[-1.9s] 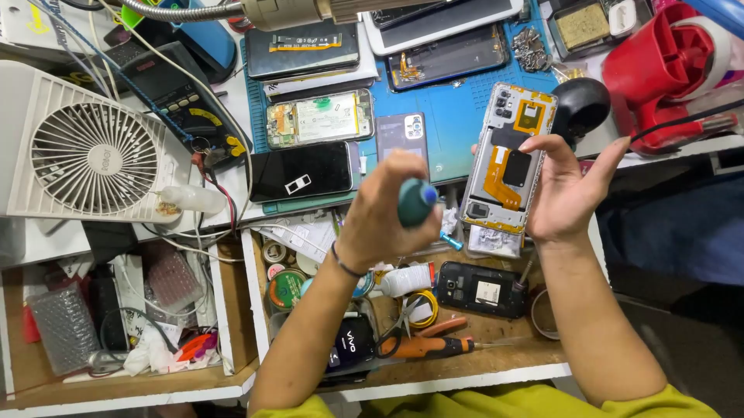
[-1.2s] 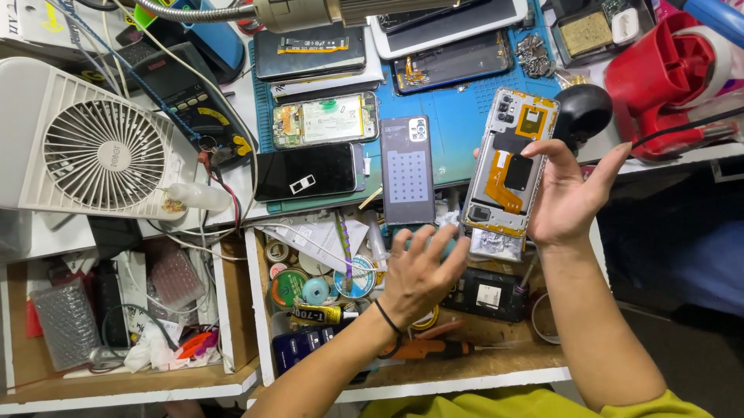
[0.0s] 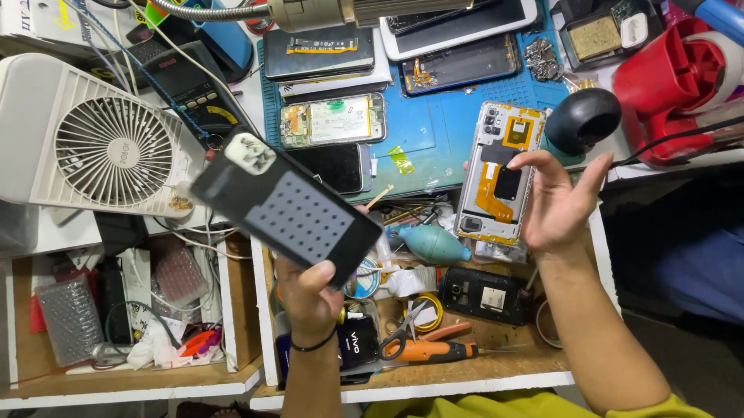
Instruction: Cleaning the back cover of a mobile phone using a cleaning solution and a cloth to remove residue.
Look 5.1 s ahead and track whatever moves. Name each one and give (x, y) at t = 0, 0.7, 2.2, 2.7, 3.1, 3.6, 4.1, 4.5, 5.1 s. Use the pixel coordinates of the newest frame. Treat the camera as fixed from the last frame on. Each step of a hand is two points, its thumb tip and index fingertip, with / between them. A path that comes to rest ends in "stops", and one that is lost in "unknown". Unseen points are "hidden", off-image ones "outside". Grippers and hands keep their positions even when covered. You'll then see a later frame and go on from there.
Samsung phone body: (501, 173) (480, 186) (456, 197) stops
silver phone back cover: (286, 209) (318, 234) (458, 194) stops
left hand: (329, 266)/(316, 219) (306, 293)/(327, 209) (469, 233)/(448, 196) stops
right hand: (610, 159)/(518, 166) (581, 165)/(496, 150) (506, 206)/(489, 155) (506, 206)/(491, 155) (507, 204)/(490, 152) (508, 205)/(491, 153) (505, 204)/(491, 154) (486, 202)/(487, 158) (477, 202)/(483, 155)

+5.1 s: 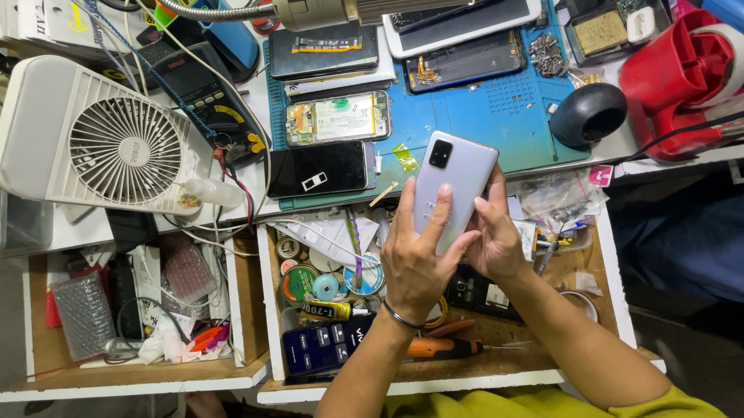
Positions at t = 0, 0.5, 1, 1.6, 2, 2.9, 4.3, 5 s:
Samsung phone body: (453, 194) (463, 187) (503, 173) (484, 191) (459, 211) (446, 213) (455, 191) (500, 189)
silver phone back cover: (453, 193) (463, 187) (503, 173) (484, 191) (459, 211) (446, 213) (455, 191) (500, 189)
left hand: (474, 233)/(447, 190) (422, 242)/(373, 162) (440, 244)/(433, 210) (430, 250)/(416, 198) (437, 213)/(433, 187) (376, 175)/(376, 177) (426, 214)/(384, 181) (456, 209)/(447, 194)
right hand: (480, 199)/(486, 153) (481, 193)/(499, 138) (520, 184)/(540, 119) (496, 202)/(523, 127) (478, 223)/(494, 152) (464, 213)/(467, 148) (469, 198)/(464, 165) (493, 185)/(489, 166)

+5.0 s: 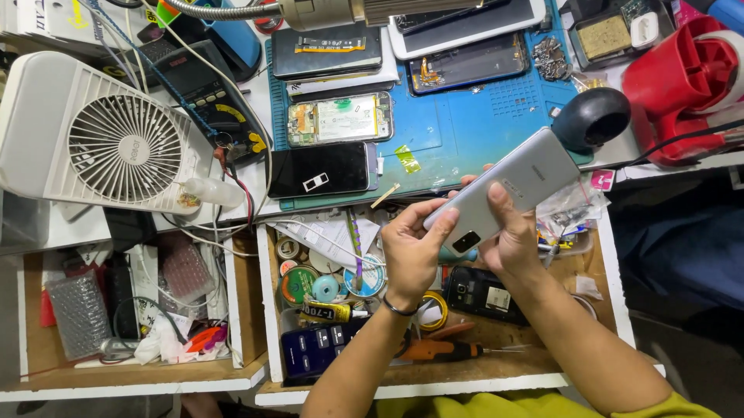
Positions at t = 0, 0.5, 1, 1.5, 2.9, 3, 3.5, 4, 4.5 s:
Samsung phone body: (502, 192) (568, 159) (565, 158) (559, 163) (496, 203) (485, 211) (456, 240) (474, 218) (497, 197)
silver phone back cover: (502, 192) (568, 159) (565, 158) (559, 163) (496, 203) (485, 211) (456, 240) (474, 218) (497, 197)
crumpled white tissue: hidden (456, 221) (462, 223) (447, 222) (455, 232) (454, 219) (443, 132) (462, 160) (440, 262)
left hand: (458, 211)/(448, 196) (331, 222)/(341, 259) (451, 217)/(461, 216) (437, 219)/(440, 200) (458, 232)/(451, 223) (461, 218)/(451, 211) (441, 127)/(434, 128) (464, 152)/(455, 149) (443, 257)/(438, 258)
right hand: (495, 187)/(491, 168) (574, 148)/(568, 130) (574, 150)/(565, 130) (568, 154)/(559, 135) (485, 203)/(481, 176) (475, 210)/(471, 186) (444, 239)/(437, 220) (468, 213)/(458, 192) (486, 189)/(479, 174)

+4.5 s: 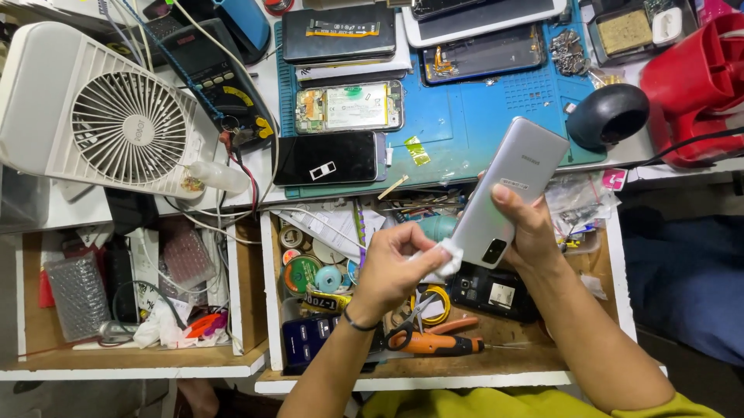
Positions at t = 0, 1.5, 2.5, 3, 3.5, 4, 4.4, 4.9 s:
Samsung phone body: (508, 193) (528, 179) (534, 180) (559, 174) (557, 179) (549, 192) (555, 183) (556, 182)
silver phone back cover: (508, 193) (528, 179) (534, 180) (559, 174) (557, 179) (549, 192) (555, 183) (556, 182)
crumpled white tissue: (448, 257) (404, 186) (452, 211) (481, 283) (490, 269) stops
left hand: (451, 251)/(445, 252) (408, 174)/(399, 175) (445, 201)/(440, 183) (490, 279)/(488, 277) (502, 276)/(466, 219) (511, 252)/(453, 190) (516, 283)/(468, 220) (518, 293)/(474, 228)
right hand: (497, 184)/(490, 168) (539, 163)/(537, 160) (546, 164)/(543, 162) (573, 159)/(570, 158) (564, 171)/(567, 156) (554, 184)/(568, 165) (561, 176)/(563, 159) (561, 176)/(569, 157)

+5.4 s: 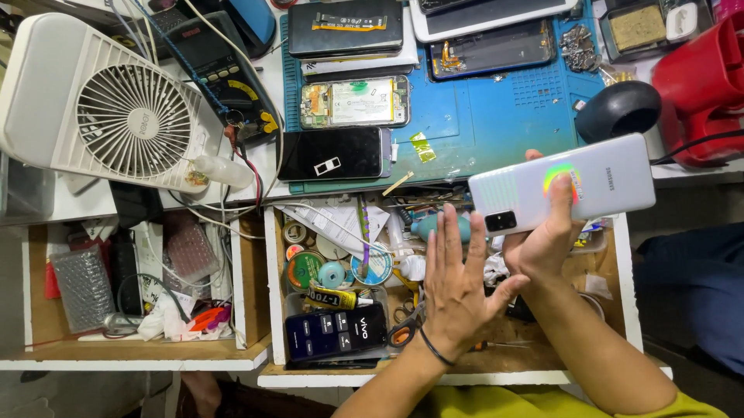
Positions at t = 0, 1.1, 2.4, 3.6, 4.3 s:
Samsung phone body: (561, 185) (410, 178) (495, 218) (508, 210) (512, 214)
silver phone back cover: (561, 185) (410, 178) (495, 218) (508, 210) (512, 214)
left hand: (527, 284)/(476, 215) (416, 193)/(395, 175) (478, 261)/(463, 215) (474, 284)/(460, 249) (492, 264)/(486, 217)
right hand: (566, 175)/(580, 155) (529, 217)/(457, 165) (510, 183)/(520, 164) (531, 170)/(530, 151) (533, 175)/(527, 156)

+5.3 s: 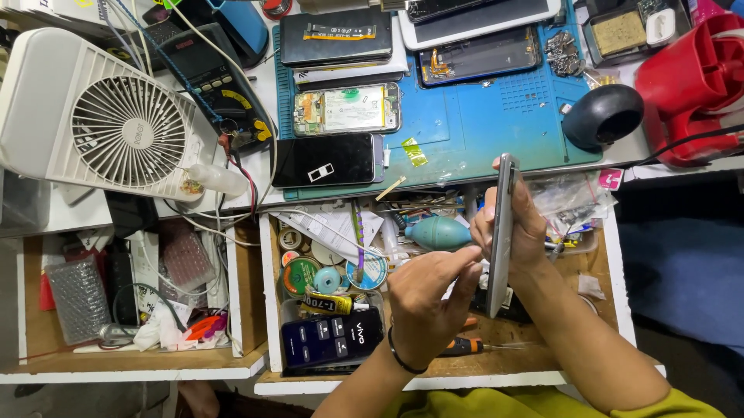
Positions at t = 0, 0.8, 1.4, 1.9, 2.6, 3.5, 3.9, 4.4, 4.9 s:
Samsung phone body: (501, 236) (441, 192) (433, 188) (395, 190) (533, 186) (572, 242) (568, 240) (571, 245) (564, 249)
silver phone back cover: (506, 236) (441, 192) (433, 188) (395, 190) (533, 186) hidden hidden hidden hidden
crumpled white tissue: (466, 287) (466, 287) (466, 287) (466, 287) (482, 276) (471, 126) stops
left hand: (477, 267)/(479, 251) (430, 219)/(438, 207) (424, 219)/(431, 205) (436, 218)/(421, 197) (479, 294)/(460, 275) (435, 175)/(438, 180) (358, 230)/(387, 211) (397, 258)/(396, 256) (398, 271)/(398, 275)
right hand: (518, 187)/(494, 166) (497, 179)/(467, 158) (440, 230)/(441, 220) (442, 228)/(431, 195) (562, 173)/(537, 157) (583, 216)/(568, 216) (581, 233)/(570, 218) (583, 240)/(574, 233) (572, 234)/(566, 237)

